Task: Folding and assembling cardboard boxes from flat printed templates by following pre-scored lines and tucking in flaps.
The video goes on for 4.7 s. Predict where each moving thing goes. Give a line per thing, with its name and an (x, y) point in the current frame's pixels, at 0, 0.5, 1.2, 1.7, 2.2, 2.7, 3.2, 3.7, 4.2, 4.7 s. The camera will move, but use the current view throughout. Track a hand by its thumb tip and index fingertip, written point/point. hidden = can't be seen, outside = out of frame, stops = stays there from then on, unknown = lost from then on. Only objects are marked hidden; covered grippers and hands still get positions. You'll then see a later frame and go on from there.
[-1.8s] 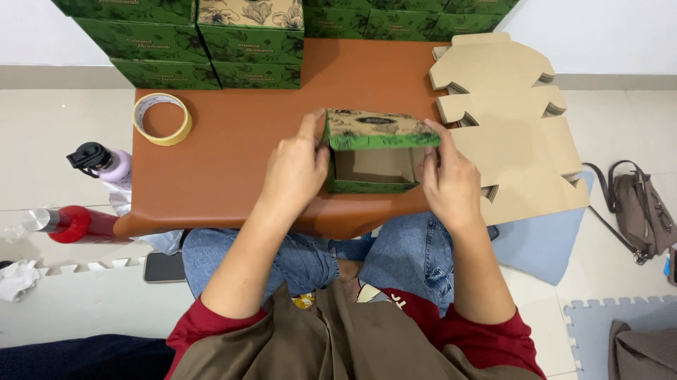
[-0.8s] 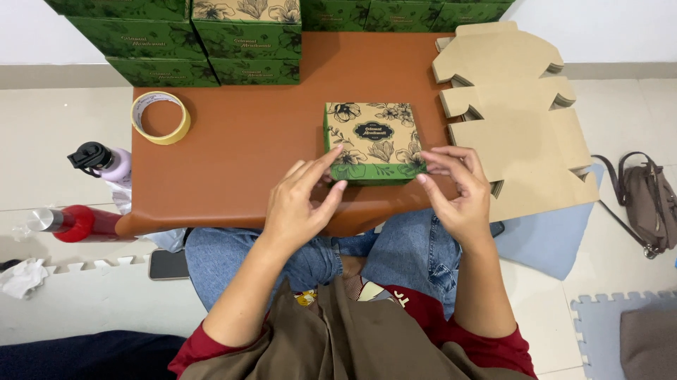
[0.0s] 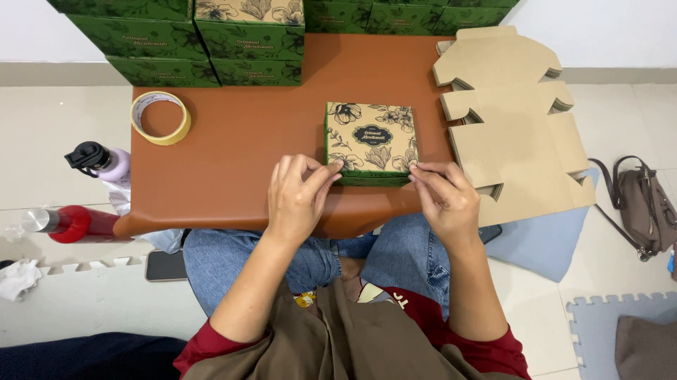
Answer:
assembled green floral cardboard box: (370, 141) (371, 142) outside outside outside stops
left hand: (335, 174)/(338, 169) (326, 179)/(336, 178) (191, 2)/outside (226, 25)/outside (329, 178)/(320, 138) (337, 181)/(335, 147) (468, 216)/(473, 192) (482, 229)/(486, 197) (521, 206)/(496, 192) (498, 200)/(496, 198)
right hand: (413, 173)/(410, 169) (409, 181)/(405, 175) (315, 30)/outside (296, 12)/outside (339, 176)/(341, 143) (343, 187)/(348, 157) (510, 210)/(518, 182) (549, 223)/(552, 200) (560, 200)/(553, 196) (566, 215)/(552, 205)

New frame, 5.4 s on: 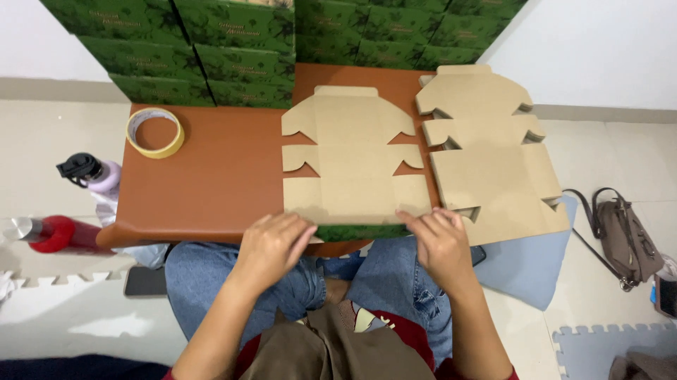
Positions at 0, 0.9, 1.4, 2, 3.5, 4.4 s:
flat die-cut cardboard box template: (354, 164) (355, 159) (346, 168) (350, 163) (337, 184) (338, 178)
left hand: (313, 232)/(310, 230) (294, 202)/(304, 182) (289, 216)/(299, 214) (288, 168)/(277, 162) (331, 200)/(313, 162) (343, 196)/(325, 157)
right hand: (418, 224)/(400, 217) (281, 248)/(299, 190) (402, 236)/(382, 217) (395, 163)/(404, 143) (350, 232)/(360, 217) (366, 152)/(371, 134)

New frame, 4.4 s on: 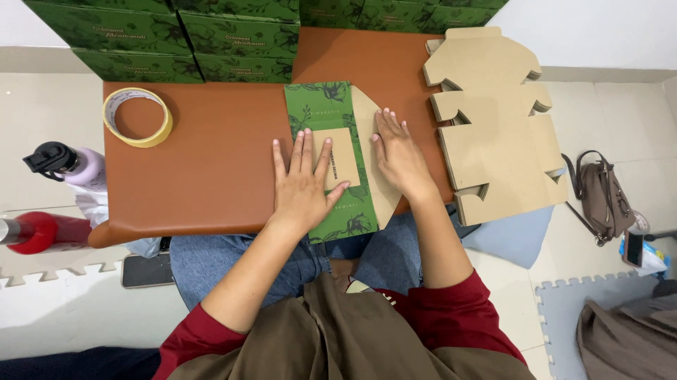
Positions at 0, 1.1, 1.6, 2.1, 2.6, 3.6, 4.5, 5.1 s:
flat die-cut cardboard box template: (341, 160) (352, 177) (320, 187) (311, 189) (353, 155) (356, 148) (353, 141) (348, 135)
left hand: (351, 184)/(330, 142) (298, 221)/(289, 181) (297, 203)/(282, 179) (297, 205)/(281, 162) (328, 221)/(327, 174) (350, 232)/(365, 216) (354, 231)/(374, 212) (357, 231)/(378, 211)
right hand: (374, 135)/(377, 114) (437, 163)/(437, 147) (335, 213)/(343, 180) (300, 223)/(318, 140) (424, 106)/(434, 111) (421, 239)/(475, 225) (411, 229)/(408, 202) (391, 227)/(421, 197)

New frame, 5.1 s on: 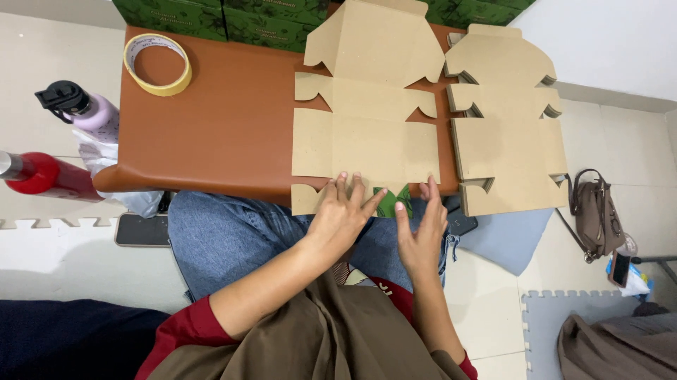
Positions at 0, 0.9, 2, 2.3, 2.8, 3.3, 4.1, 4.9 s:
flat die-cut cardboard box template: (366, 111) (365, 109) (366, 121) (362, 122) (355, 128) (364, 129) (287, 134) (314, 111)
left hand: (362, 208)/(386, 190) (362, 210)/(383, 192) (359, 221)/(379, 209) (358, 220)/(378, 208) (360, 222)/(376, 210) (358, 218)/(379, 206) (389, 175)/(390, 156) (300, 176)/(298, 140)
right hand: (398, 206)/(431, 179) (397, 168)/(391, 156) (411, 137)/(408, 121) (401, 118)/(418, 95) (398, 125)/(396, 80) (411, 59)/(414, 49) (314, 79)/(288, 50) (429, 182)/(415, 148)

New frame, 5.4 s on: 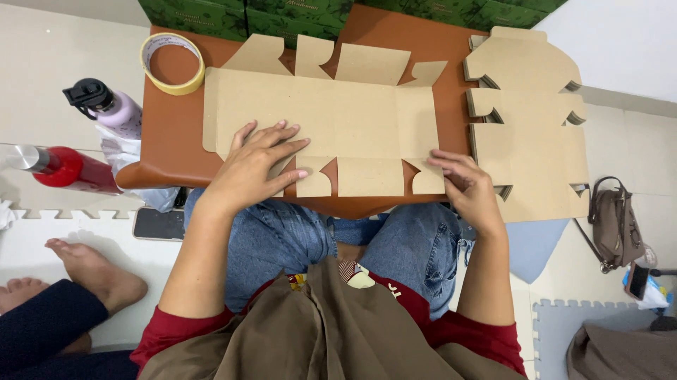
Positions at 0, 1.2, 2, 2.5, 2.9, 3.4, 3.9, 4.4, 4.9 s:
flat die-cut cardboard box template: (330, 118) (320, 110) (313, 110) (312, 106) (313, 105) (324, 114) (337, 114) (338, 114) (352, 126)
left hand: (307, 176)/(307, 146) (241, 150)/(243, 128) (247, 144)/(247, 125) (244, 146)/(246, 127) (244, 141)/(240, 115) (354, 176)/(355, 148) (365, 153)/(363, 159) (368, 158)/(367, 161) (375, 183)/(380, 185)
right hand: (443, 182)/(426, 163) (406, 150)/(404, 152) (326, 167)/(322, 156) (320, 147)/(320, 147) (290, 160)/(287, 151) (442, 170)/(435, 157) (419, 185)/(418, 181) (415, 182)/(420, 181) (454, 190)/(434, 181)

